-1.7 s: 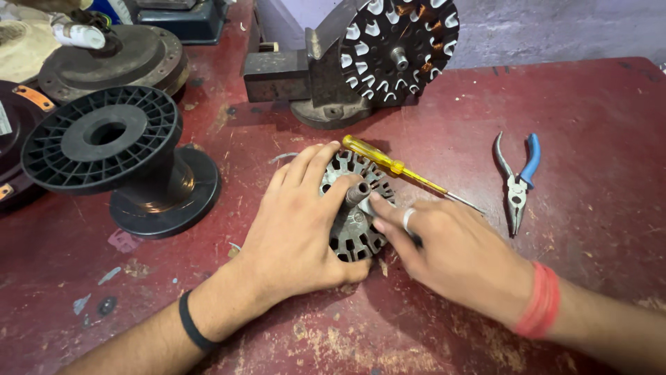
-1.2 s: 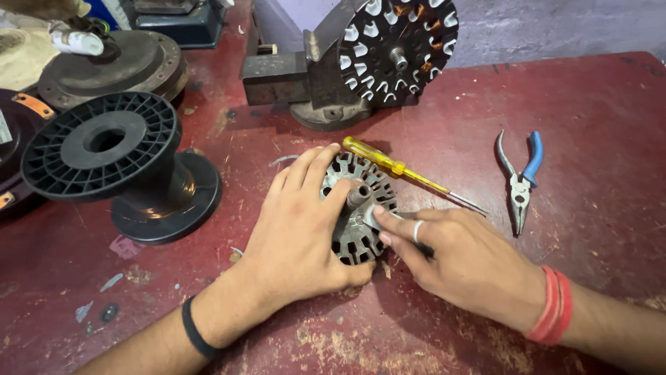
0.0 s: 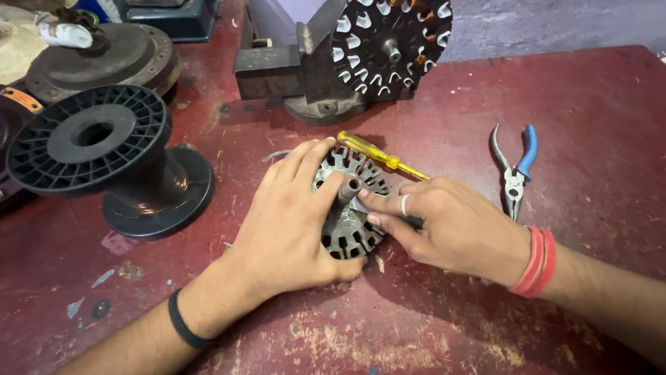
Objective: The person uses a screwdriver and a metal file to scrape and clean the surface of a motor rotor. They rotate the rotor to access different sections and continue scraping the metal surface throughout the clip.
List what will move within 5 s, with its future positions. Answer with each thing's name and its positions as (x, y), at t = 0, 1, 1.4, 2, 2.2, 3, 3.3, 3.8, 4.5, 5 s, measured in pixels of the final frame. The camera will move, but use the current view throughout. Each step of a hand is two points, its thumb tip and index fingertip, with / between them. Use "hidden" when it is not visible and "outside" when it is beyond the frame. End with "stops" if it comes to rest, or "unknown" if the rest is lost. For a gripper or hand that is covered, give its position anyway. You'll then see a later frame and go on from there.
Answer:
thin flat metal scraping file: (383, 211) (382, 214) (397, 200) (471, 160) (454, 162) (393, 225) (390, 230) (382, 234) (376, 232) (385, 244)
left hand: (357, 262)/(348, 172) (358, 260)/(350, 176) (362, 262)/(332, 138) (368, 261)/(325, 134) (366, 261)/(327, 137) (369, 269)/(344, 158) (362, 273)/(347, 161) (358, 267)/(348, 164) stops
right hand: (379, 230)/(360, 201) (387, 233)/(372, 188) (393, 213)/(379, 175) (470, 172)/(480, 137) (451, 177)/(458, 149) (407, 255)/(366, 214) (407, 255)/(363, 219) (394, 259)/(362, 223) (385, 253)/(360, 220) (381, 255)/(359, 221)

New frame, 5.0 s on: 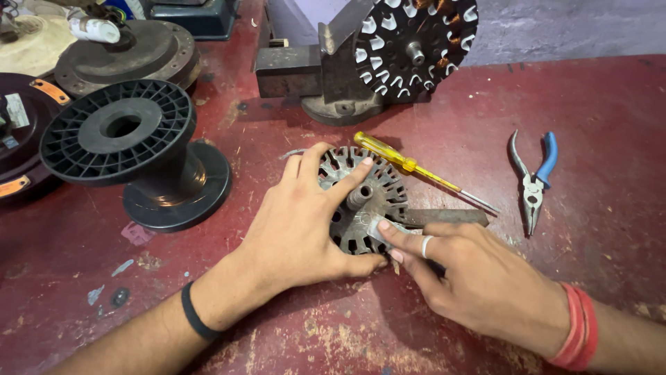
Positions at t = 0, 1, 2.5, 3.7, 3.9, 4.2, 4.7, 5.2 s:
thin flat metal scraping file: (400, 244) (401, 234) (395, 229) (392, 238) (402, 241) (399, 233) (395, 229) (403, 238)

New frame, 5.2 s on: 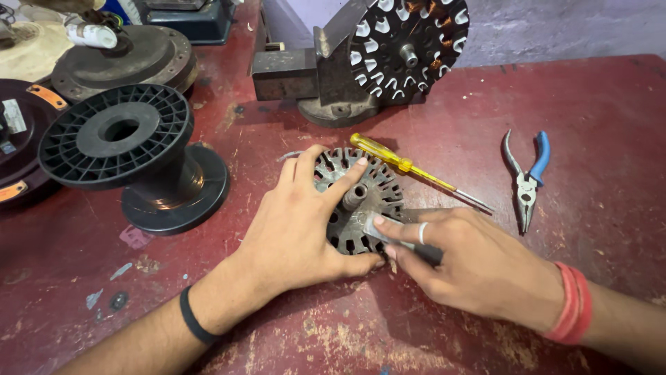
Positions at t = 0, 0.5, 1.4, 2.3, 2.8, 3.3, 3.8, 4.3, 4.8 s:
thin flat metal scraping file: (399, 239) (407, 231) (414, 227) (420, 223) (422, 220) (420, 222) (423, 221) stops
right hand: (394, 254)/(371, 221) (403, 251)/(376, 208) (412, 244)/(397, 216) (432, 241)/(398, 215) (427, 241)/(408, 209) (430, 238)/(404, 208) (424, 238)/(402, 207) (420, 233)/(401, 209) (427, 229)/(411, 210)

